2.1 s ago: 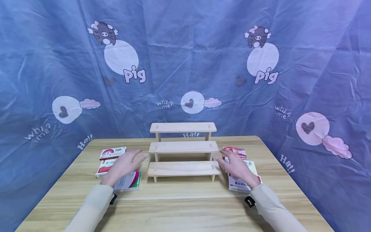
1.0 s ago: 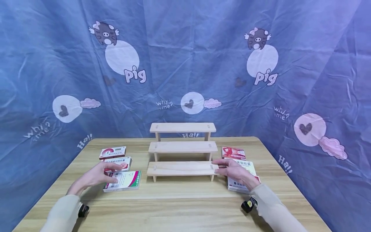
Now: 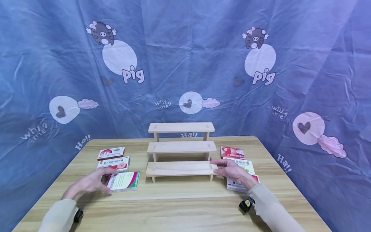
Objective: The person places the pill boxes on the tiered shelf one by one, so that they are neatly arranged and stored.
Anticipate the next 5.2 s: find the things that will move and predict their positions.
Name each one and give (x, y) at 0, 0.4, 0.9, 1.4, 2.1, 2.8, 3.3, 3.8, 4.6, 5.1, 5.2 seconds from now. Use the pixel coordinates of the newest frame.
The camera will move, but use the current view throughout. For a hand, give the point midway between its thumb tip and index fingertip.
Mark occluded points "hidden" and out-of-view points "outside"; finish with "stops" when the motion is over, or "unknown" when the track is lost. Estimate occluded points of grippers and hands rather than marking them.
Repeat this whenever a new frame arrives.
white pill box with green and magenta edges: (122, 181) (122, 181) (122, 176) (124, 162) (136, 144) (153, 131) (164, 127) (171, 126) (182, 124) (187, 124) (189, 124)
left hand: (116, 186) (115, 187) (115, 178) (115, 163) (127, 146) (144, 134) (155, 131) (163, 129) (176, 127) (182, 127) (183, 127)

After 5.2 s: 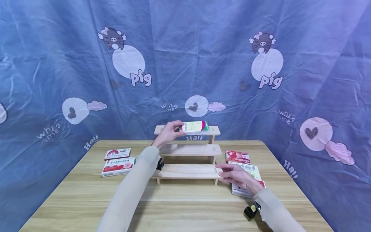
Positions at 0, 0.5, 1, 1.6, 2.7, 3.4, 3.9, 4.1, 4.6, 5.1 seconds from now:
left hand: (189, 129) (194, 128) (194, 128) (194, 127) (187, 124) (169, 133) (155, 141) (150, 144) (137, 154) (127, 160)

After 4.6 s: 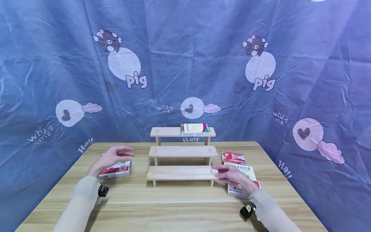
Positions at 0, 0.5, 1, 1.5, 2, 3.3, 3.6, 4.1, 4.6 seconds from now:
white pill box with red band: (114, 169) (114, 169) (114, 169) (115, 169) (115, 169) (120, 156) (122, 151) (126, 141) (135, 134)
left hand: (133, 155) (123, 162) (113, 166) (111, 168) (110, 171) (112, 162) (114, 156) (116, 145) (125, 138)

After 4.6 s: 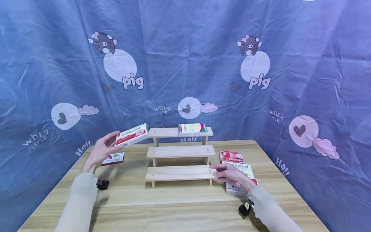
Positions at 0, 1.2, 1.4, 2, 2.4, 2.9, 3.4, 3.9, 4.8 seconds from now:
white pill box with red band: (132, 135) (152, 131) (154, 130) (162, 130) stops
left hand: (122, 140) (144, 134) (147, 133) (156, 131) (156, 131) (156, 129) (156, 128) (154, 127) (145, 131)

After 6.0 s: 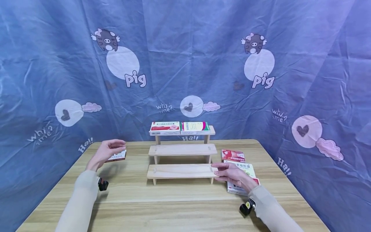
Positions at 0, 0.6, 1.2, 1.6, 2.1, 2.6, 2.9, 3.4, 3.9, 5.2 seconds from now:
small white pill box with maroon arcs: (114, 155) (114, 155) (114, 155) (117, 157) (118, 157) (120, 159) (122, 160) (126, 155) (129, 152) (148, 150)
left hand: (127, 147) (118, 154) (112, 159) (113, 160) (113, 160) (114, 164) (116, 165) (119, 160) (121, 155) (142, 153)

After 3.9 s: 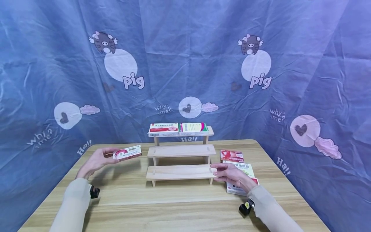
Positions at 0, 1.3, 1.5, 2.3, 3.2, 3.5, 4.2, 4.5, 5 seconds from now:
small white pill box with maroon arcs: (128, 153) (147, 151) (150, 151) (157, 149) (164, 148) stops
left hand: (119, 157) (140, 154) (144, 154) (151, 152) (157, 153) (156, 152) stops

